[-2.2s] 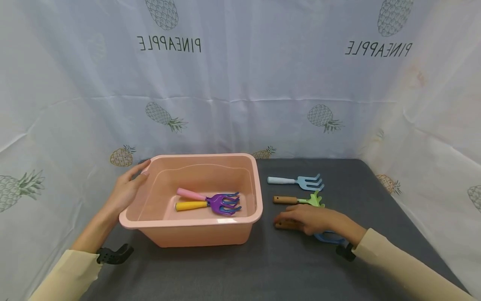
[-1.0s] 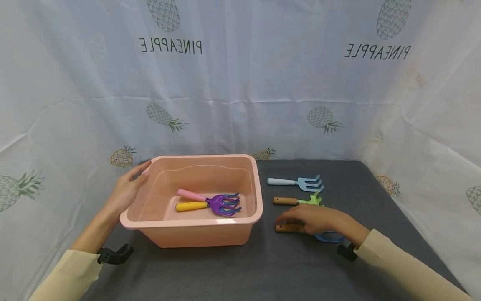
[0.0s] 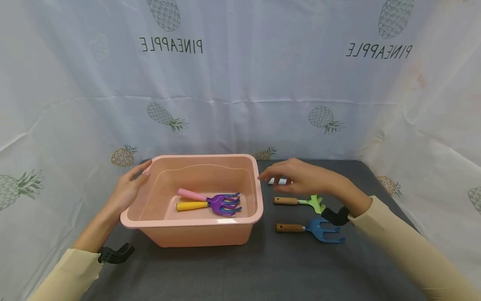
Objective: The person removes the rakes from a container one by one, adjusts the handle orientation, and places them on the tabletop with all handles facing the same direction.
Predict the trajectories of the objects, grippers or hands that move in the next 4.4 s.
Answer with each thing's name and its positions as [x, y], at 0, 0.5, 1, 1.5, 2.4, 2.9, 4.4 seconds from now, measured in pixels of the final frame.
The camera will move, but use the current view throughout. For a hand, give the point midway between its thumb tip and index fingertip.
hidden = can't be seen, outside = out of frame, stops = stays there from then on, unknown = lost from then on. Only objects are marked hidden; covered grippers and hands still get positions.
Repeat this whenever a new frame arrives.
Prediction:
purple rake with pink handle: [210, 200] [210, 200] [210, 200] [210, 200] [210, 200] [208, 199] [200, 189]
right hand: [266, 187] [230, 168] [195, 165] [183, 177] [174, 189] [181, 198] [176, 183]

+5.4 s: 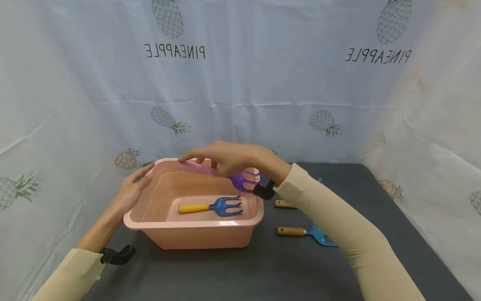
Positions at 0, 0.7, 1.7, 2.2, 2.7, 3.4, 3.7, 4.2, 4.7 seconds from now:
purple rake with pink handle: [223, 175] [280, 194] [324, 252] [318, 265] [318, 265] [312, 263] stops
right hand: [195, 169] [250, 188] [297, 249] [292, 266] [291, 268] [286, 257] [279, 236] [247, 199] [201, 170]

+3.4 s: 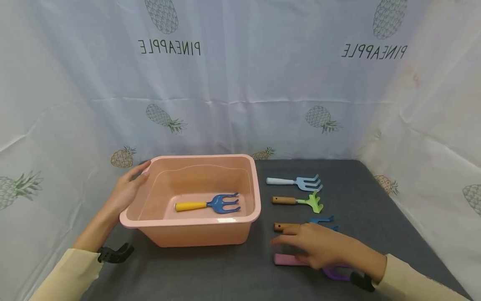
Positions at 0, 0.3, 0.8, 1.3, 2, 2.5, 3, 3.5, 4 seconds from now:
right hand: [284, 253] [276, 233] [244, 197] [198, 168] [180, 182] [178, 192] [179, 198] [180, 206] [181, 210]

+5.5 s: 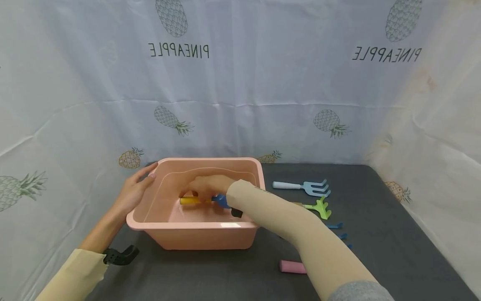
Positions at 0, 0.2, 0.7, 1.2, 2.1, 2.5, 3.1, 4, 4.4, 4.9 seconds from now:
blue rake with yellow handle: [212, 199] [212, 198] [210, 197] [208, 195] [213, 175] [237, 160] [305, 163] [356, 190] [360, 198] [360, 202]
right hand: [188, 201] [189, 201] [189, 199] [182, 195] [184, 174] [206, 158] [275, 159] [336, 184] [343, 195] [344, 199]

